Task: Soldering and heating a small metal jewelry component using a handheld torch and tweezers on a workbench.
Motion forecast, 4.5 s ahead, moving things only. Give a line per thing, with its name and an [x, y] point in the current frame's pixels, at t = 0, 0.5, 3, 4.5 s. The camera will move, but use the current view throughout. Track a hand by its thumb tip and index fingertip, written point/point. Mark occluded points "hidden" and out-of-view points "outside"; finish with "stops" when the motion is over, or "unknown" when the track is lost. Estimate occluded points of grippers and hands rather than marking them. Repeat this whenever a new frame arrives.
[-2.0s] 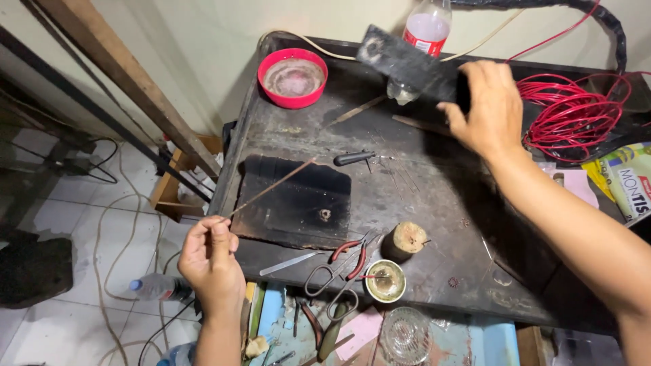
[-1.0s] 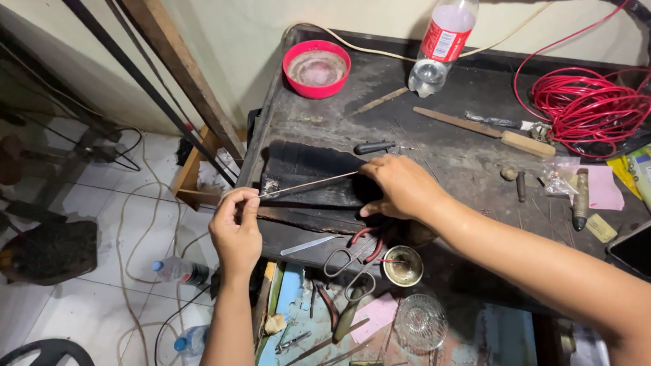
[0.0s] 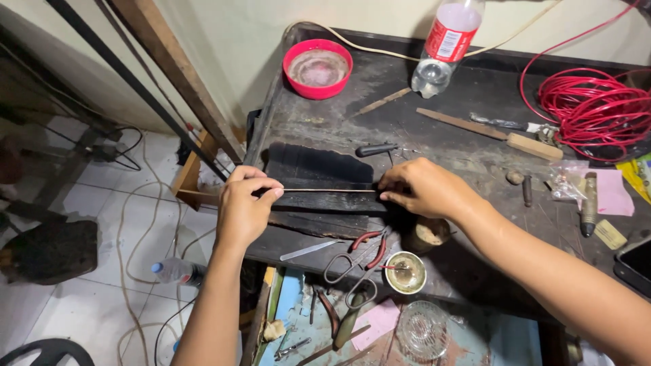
worn light blue drawer: [402, 327] [402, 327] [387, 329] [397, 323]
left hand: [278, 193]/[280, 188] [274, 191]/[277, 189] [198, 188]/[198, 186] [273, 340]/[285, 336]
right hand: [382, 196]/[381, 190] [368, 203]/[365, 194] [376, 349]/[376, 348] outside

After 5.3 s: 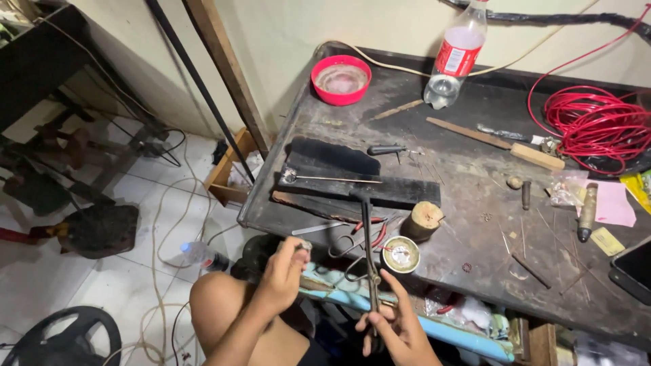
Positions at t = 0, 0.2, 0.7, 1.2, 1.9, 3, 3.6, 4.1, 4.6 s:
handheld gas torch: [371, 272] [362, 270] [351, 270] [322, 258] [259, 234] [252, 234] [259, 235] [244, 235] [242, 236]
green lighter: [302, 249] [313, 237] [337, 223] [309, 250] stops
left hand: [301, 251]/[306, 258] [304, 208]/[323, 234] [331, 207]/[336, 219] [315, 280]/[313, 265] [254, 258]/[249, 239] [246, 259]/[241, 240] [252, 258]/[248, 237] [239, 257]/[234, 238] [237, 258]/[232, 237]
right hand: [372, 314]/[384, 270] [362, 319]/[369, 277] [345, 316]/[357, 271] [317, 297]/[326, 251] [409, 298]/[401, 297] [406, 294]/[401, 295] stops

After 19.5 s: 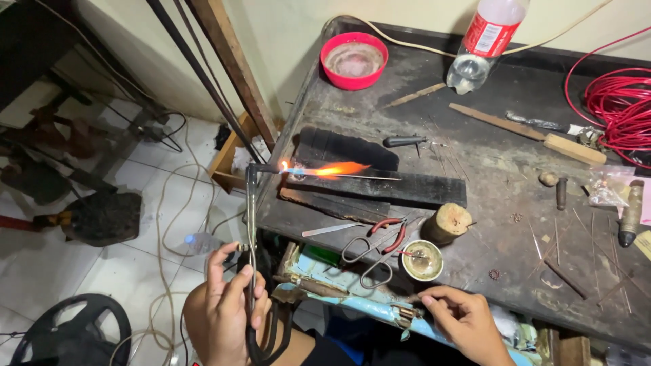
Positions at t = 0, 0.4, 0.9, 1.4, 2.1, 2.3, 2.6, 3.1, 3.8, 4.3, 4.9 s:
handheld gas torch: [251, 241] [253, 242] [255, 240] [254, 241] [255, 240] [259, 240] stops
left hand: [247, 268]/[239, 245] [247, 269]/[240, 246] [249, 268]/[242, 245] [250, 269]/[241, 244] [251, 266]/[244, 245] [253, 267]/[245, 243] [256, 266]/[248, 242] [256, 267]/[250, 244] [258, 267]/[253, 244] [259, 265]/[255, 243] [257, 266]/[250, 245]

